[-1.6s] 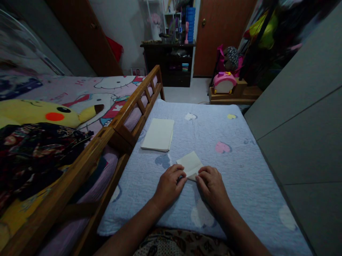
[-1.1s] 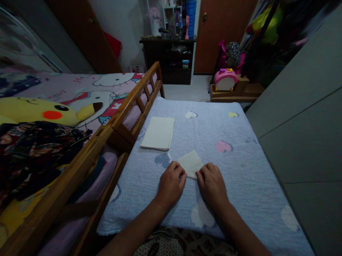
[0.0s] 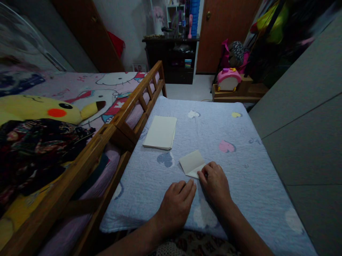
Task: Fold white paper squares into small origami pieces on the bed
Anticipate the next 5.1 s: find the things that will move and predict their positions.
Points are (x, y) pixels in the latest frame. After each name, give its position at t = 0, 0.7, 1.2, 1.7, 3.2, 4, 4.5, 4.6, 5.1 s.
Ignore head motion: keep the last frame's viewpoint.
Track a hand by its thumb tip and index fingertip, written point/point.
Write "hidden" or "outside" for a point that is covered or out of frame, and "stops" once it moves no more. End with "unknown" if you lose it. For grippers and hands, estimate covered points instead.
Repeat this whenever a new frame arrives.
folded white origami paper: (193, 165) (194, 164) (194, 165) (193, 165) (193, 163) (196, 167) (194, 165) (194, 166) (198, 175)
left hand: (188, 197)/(197, 186) (186, 196)/(195, 182) (185, 197)/(193, 182) (191, 192)/(194, 176) (193, 194)/(195, 178) (190, 193)/(194, 178) (186, 174)/(181, 164) (187, 172)/(184, 166) (193, 170)/(194, 170)
right hand: (200, 170)/(202, 176) (201, 170)/(202, 175) (201, 170)/(202, 176) (200, 170)/(202, 175) (198, 172)/(200, 173) (213, 178)/(215, 165) (202, 171)/(204, 153) (202, 172)/(205, 154) (203, 164)/(198, 157)

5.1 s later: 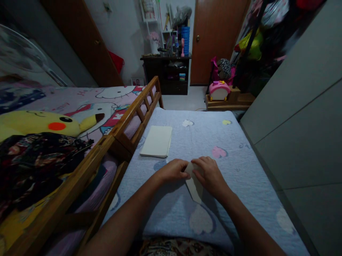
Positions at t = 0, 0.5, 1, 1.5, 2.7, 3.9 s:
left hand: (188, 176)/(189, 176) (186, 167)/(188, 168) (186, 166)/(185, 164) (188, 176)/(189, 173) (185, 179)/(189, 174) (185, 180)/(191, 174)
right hand: (197, 169)/(192, 163) (201, 171)/(197, 171) (194, 165)/(193, 164) (195, 164)/(191, 163) (194, 175)/(192, 175) (206, 185)/(195, 176)

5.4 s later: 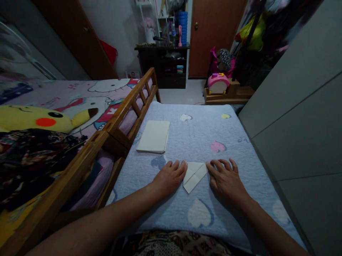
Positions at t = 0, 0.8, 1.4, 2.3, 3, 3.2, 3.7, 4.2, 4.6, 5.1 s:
left hand: (180, 175)/(188, 167) (178, 174)/(186, 167) (186, 185)/(189, 176) (187, 187)/(188, 175) (185, 184)/(187, 176) (184, 184)/(187, 176) (184, 178)/(187, 175) (183, 178)/(186, 177) (182, 177)/(186, 178) (180, 172)/(179, 176)
right hand: (214, 175)/(206, 165) (204, 187)/(197, 179) (203, 178)/(195, 169) (199, 180)/(197, 181) (201, 180)/(198, 181) (201, 181)/(198, 181) (200, 179)/(197, 179) (201, 177)/(200, 180) (198, 181)/(195, 177) (199, 174)/(197, 177)

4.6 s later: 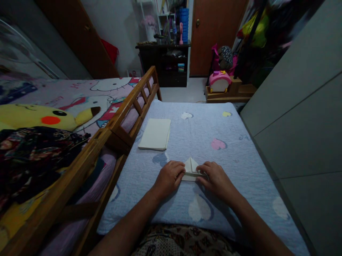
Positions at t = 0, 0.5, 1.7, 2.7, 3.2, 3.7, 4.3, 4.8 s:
left hand: (184, 173)/(187, 174) (181, 169)/(180, 173) (187, 174)/(188, 175) (184, 170)/(179, 173) (180, 169)/(178, 172) (186, 178)/(189, 173) (177, 183)/(183, 175) (173, 183)/(180, 175)
right hand: (199, 177)/(196, 173) (200, 171)/(198, 174) (198, 175)/(195, 177) (200, 168)/(201, 172) (201, 168)/(203, 171) (200, 170)/(199, 173) (195, 171)/(200, 170) (207, 169)/(207, 168)

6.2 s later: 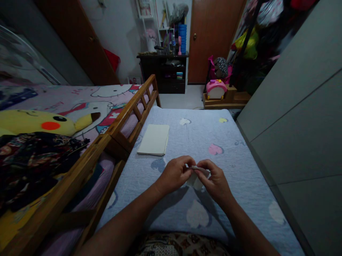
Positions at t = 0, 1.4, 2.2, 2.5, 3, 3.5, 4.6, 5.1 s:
left hand: (191, 170)/(195, 168) (181, 182)/(181, 185) (180, 175)/(178, 179) (179, 174)/(178, 178) (180, 175)/(178, 178) (179, 175)/(178, 178) (181, 187)/(187, 181) (176, 189)/(181, 183)
right hand: (197, 171)/(197, 169) (205, 179)/(202, 181) (203, 171)/(205, 176) (203, 171)/(206, 177) (203, 171)/(206, 176) (203, 171)/(206, 176) (191, 175)/(199, 174) (200, 174)/(204, 172)

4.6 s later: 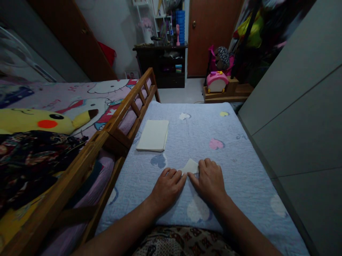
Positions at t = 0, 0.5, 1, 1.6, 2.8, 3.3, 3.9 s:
left hand: (182, 182)/(187, 176) (176, 184)/(181, 178) (178, 179)/(181, 173) (186, 175)/(187, 164) (184, 172)/(183, 156) (184, 174)/(188, 170) (185, 174)/(188, 175)
right hand: (191, 170)/(199, 169) (200, 169)/(205, 166) (209, 168)/(209, 166) (205, 172)/(204, 164) (206, 169)/(206, 171) (206, 169)/(206, 163) (204, 170)/(203, 168)

